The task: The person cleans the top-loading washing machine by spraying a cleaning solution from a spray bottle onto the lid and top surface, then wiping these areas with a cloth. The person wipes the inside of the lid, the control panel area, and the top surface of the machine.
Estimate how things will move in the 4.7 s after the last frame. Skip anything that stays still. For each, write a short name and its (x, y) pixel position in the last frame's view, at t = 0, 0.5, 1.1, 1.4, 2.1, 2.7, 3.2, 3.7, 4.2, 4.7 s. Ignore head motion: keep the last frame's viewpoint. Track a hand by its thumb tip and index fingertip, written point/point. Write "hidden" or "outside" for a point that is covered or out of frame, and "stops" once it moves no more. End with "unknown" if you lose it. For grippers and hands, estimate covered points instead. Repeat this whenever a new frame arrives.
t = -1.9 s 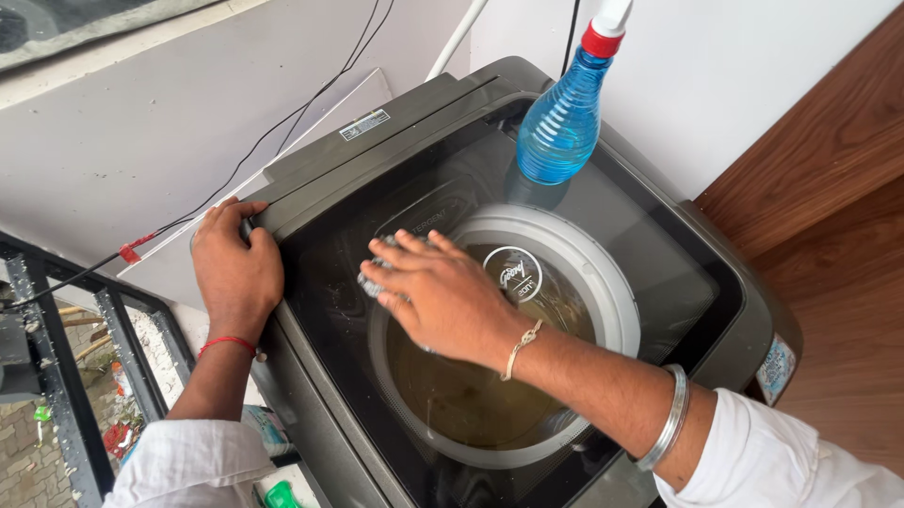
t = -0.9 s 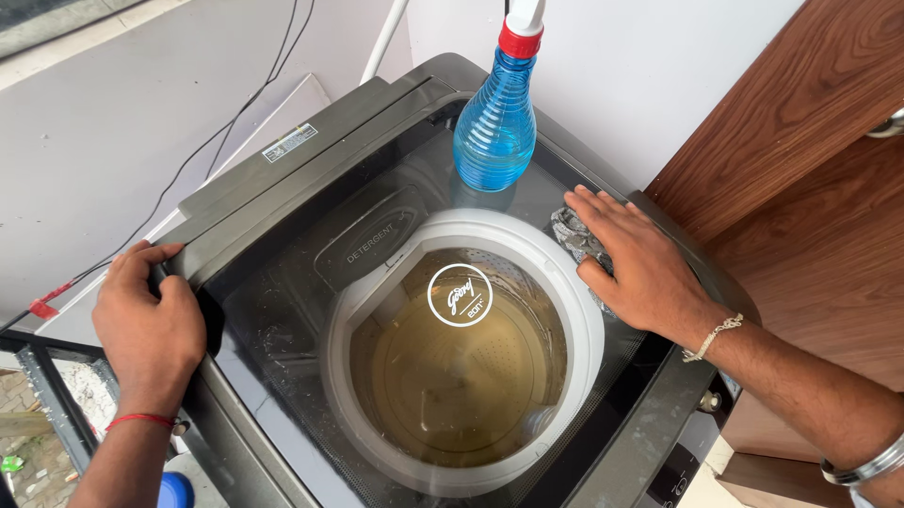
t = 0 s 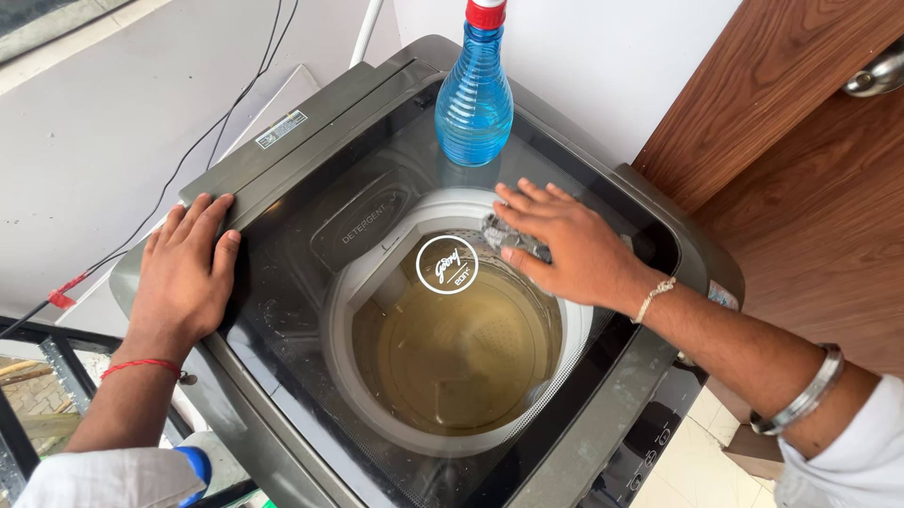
blue spray bottle with red and white trigger: (476, 87) (476, 87) (476, 87) (476, 87) (476, 87) (488, 80) (206, 71) (206, 148) (223, 167) (231, 171)
grey cloth: (511, 237) (510, 373) (611, 248) (592, 356) (451, 403) (421, 363) (308, 243) (337, 142) (408, 82) (468, 110)
left hand: (229, 233)/(225, 197) (227, 234)/(226, 199) (232, 229)/(229, 193) (226, 235)/(224, 197) (226, 214)/(221, 187) (525, 20)/(505, 18) outside (189, 86)/(198, 102) (213, 109)/(223, 127) (221, 114)/(227, 129)
right hand: (506, 253)/(494, 204) (508, 401)/(468, 339) (607, 282)/(585, 226) (606, 401)/(565, 374) (454, 454)/(420, 415) (426, 389)/(392, 355) (303, 256)/(293, 219) (330, 148)/(331, 110) (401, 79)/(410, 62) (459, 103)/(456, 75)

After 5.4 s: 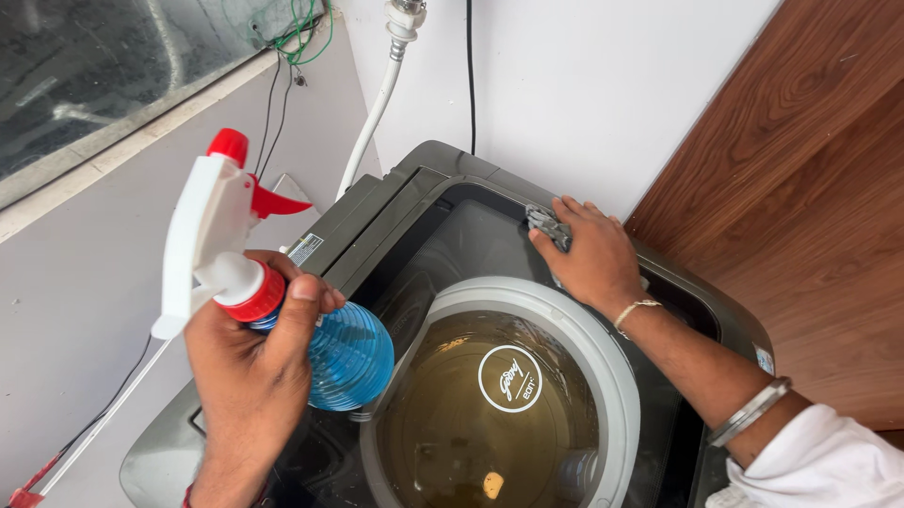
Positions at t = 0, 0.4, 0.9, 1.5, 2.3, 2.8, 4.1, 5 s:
blue spray bottle with red and white trigger: (314, 332) (317, 295) (482, 174) (516, 187) (476, 204) stops
grey cloth: (549, 229) (468, 261) (513, 387) (602, 341) (437, 319) (311, 354) hidden (250, 499)
left hand: (309, 276)/(311, 289) (315, 231)/(314, 247) (506, 121)/(493, 133) (557, 163)/(537, 137) (206, 370)/(205, 334) (154, 375)/(162, 326) (185, 409)/(229, 372) outside/(284, 481)
right hand: (533, 236)/(558, 203) (463, 277)/(459, 229) (535, 401)/(486, 343) (602, 340)/(586, 295) (440, 356)/(420, 308) (297, 399)/(274, 345) (212, 480)/(207, 435) outside

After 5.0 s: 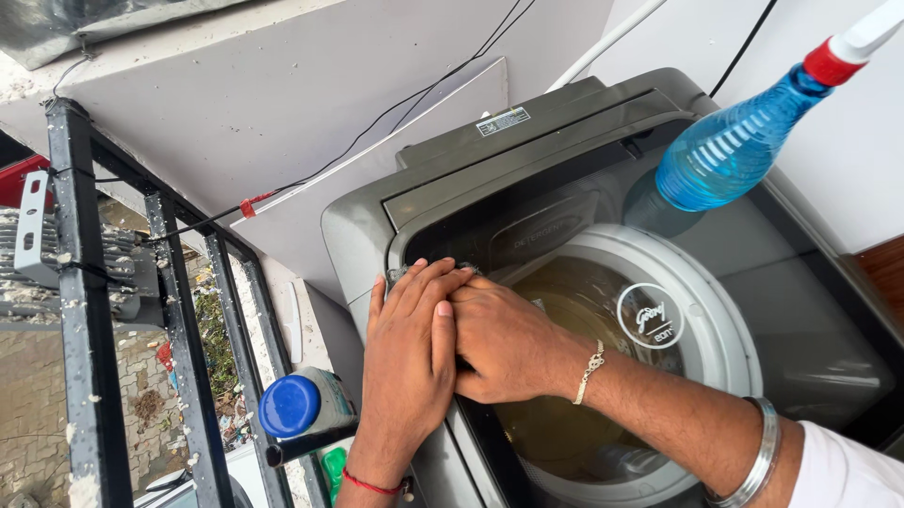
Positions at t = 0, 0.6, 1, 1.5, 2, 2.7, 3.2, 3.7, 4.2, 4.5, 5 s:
grey cloth: (431, 274) (543, 403) (573, 475) (559, 478) (555, 386) (549, 266) (614, 370) (689, 491) (773, 491) (839, 455) (858, 348)
left hand: (435, 301)/(462, 276) (564, 462)/(541, 402) outside/(580, 477) outside/(603, 470) (667, 474)/(590, 377) (586, 245)/(560, 188) (651, 355)/(614, 272) outside/(659, 438) outside/(811, 490) outside/(893, 448) outside
right hand: (450, 367)/(434, 339) outside/(534, 499) outside outside (594, 490)/(581, 464) (533, 296)/(521, 272) (595, 376)/(566, 339) outside/(741, 490) outside/(880, 351) outside outside

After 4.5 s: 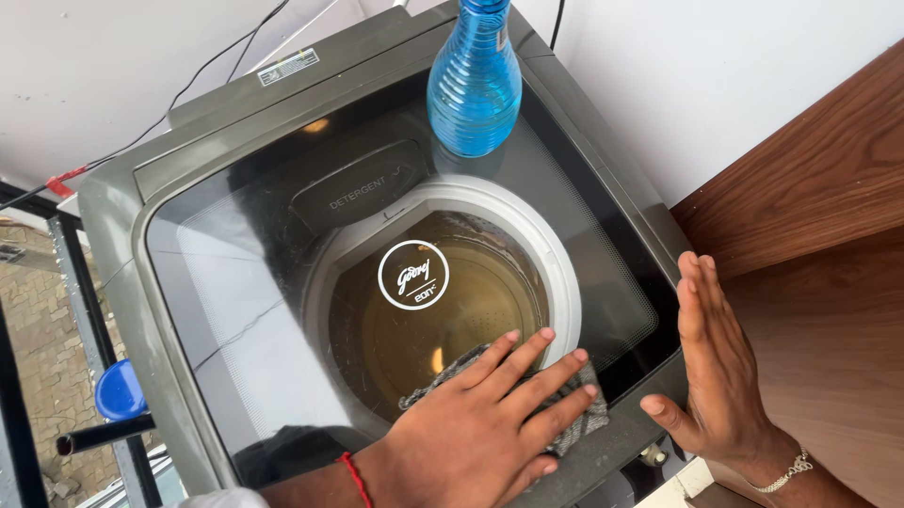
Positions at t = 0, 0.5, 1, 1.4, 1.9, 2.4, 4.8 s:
grey cloth: (537, 402) (596, 289) (657, 213) (582, 135) (645, 208) (700, 302) (637, 334)
left hand: (557, 471)/(586, 391) (675, 351)/(694, 272) (677, 206)/(657, 182) (663, 154)/(628, 162) (736, 265)/(697, 266) (753, 392)/(752, 361) outside
right hand: (650, 397)/(690, 274) (653, 394)/(709, 263) (660, 393)/(708, 263) (781, 381)/(815, 274) (854, 358)/(880, 280) outside (622, 381)/(588, 310)

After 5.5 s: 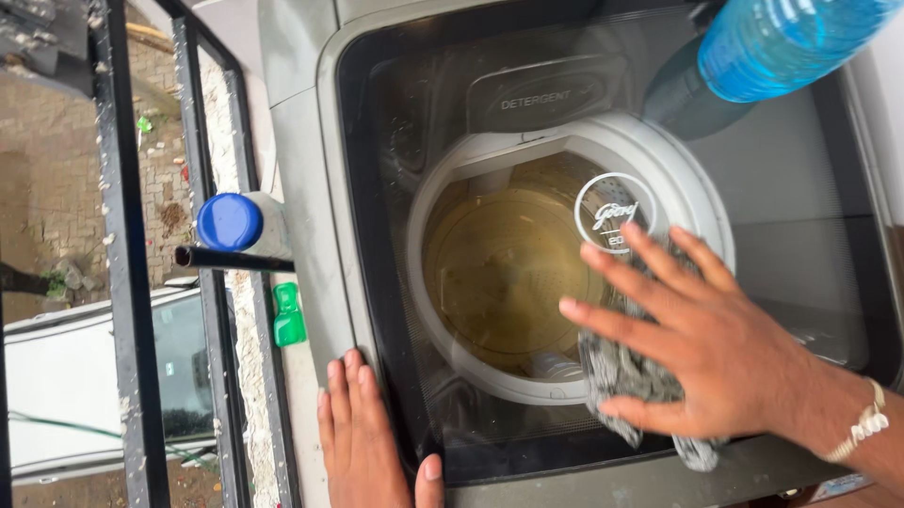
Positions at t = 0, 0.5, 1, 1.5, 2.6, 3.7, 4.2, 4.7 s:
grey cloth: (638, 370) (560, 224) (466, 390) (459, 334) (469, 262) (448, 132) (515, 233) (584, 350)
left hand: (433, 445)/(355, 373) (434, 434)/(361, 358) (467, 450)/(369, 364) (604, 494)/(589, 371) (481, 237)/(467, 145) (457, 39)/outside (546, 164)/(544, 107) (624, 301)/(614, 229)
right hand: (605, 406)/(567, 303) (521, 263)/(495, 160) (455, 438)/(412, 310) (472, 472)/(392, 417) (389, 248)/(308, 213) (392, 86)/(349, 12) (453, 191)/(407, 98) (513, 310)/(468, 224)

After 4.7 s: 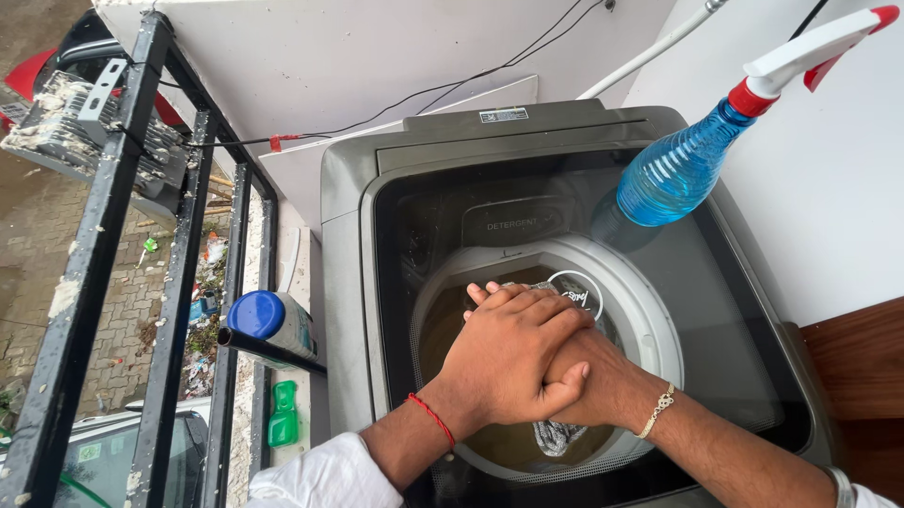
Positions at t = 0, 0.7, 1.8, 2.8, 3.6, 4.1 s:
blue spray bottle with red and white trigger: (692, 155) (692, 155) (692, 155) (692, 155) (692, 155) (630, 193)
grey cloth: (559, 416) (566, 334) (489, 142) (465, 196) (719, 373) (742, 366)
left hand: (586, 371)/(578, 320) (596, 279)/(603, 248) (379, 132)/(363, 119) (373, 132)/(372, 125) (780, 163)/(748, 34) (737, 171)/(743, 136)
right hand: (504, 384)/(470, 311) (526, 292)/(506, 225) (467, 106)/(484, 84) (437, 191)/(440, 147) (693, 361)/(704, 300) (733, 343)/(754, 296)

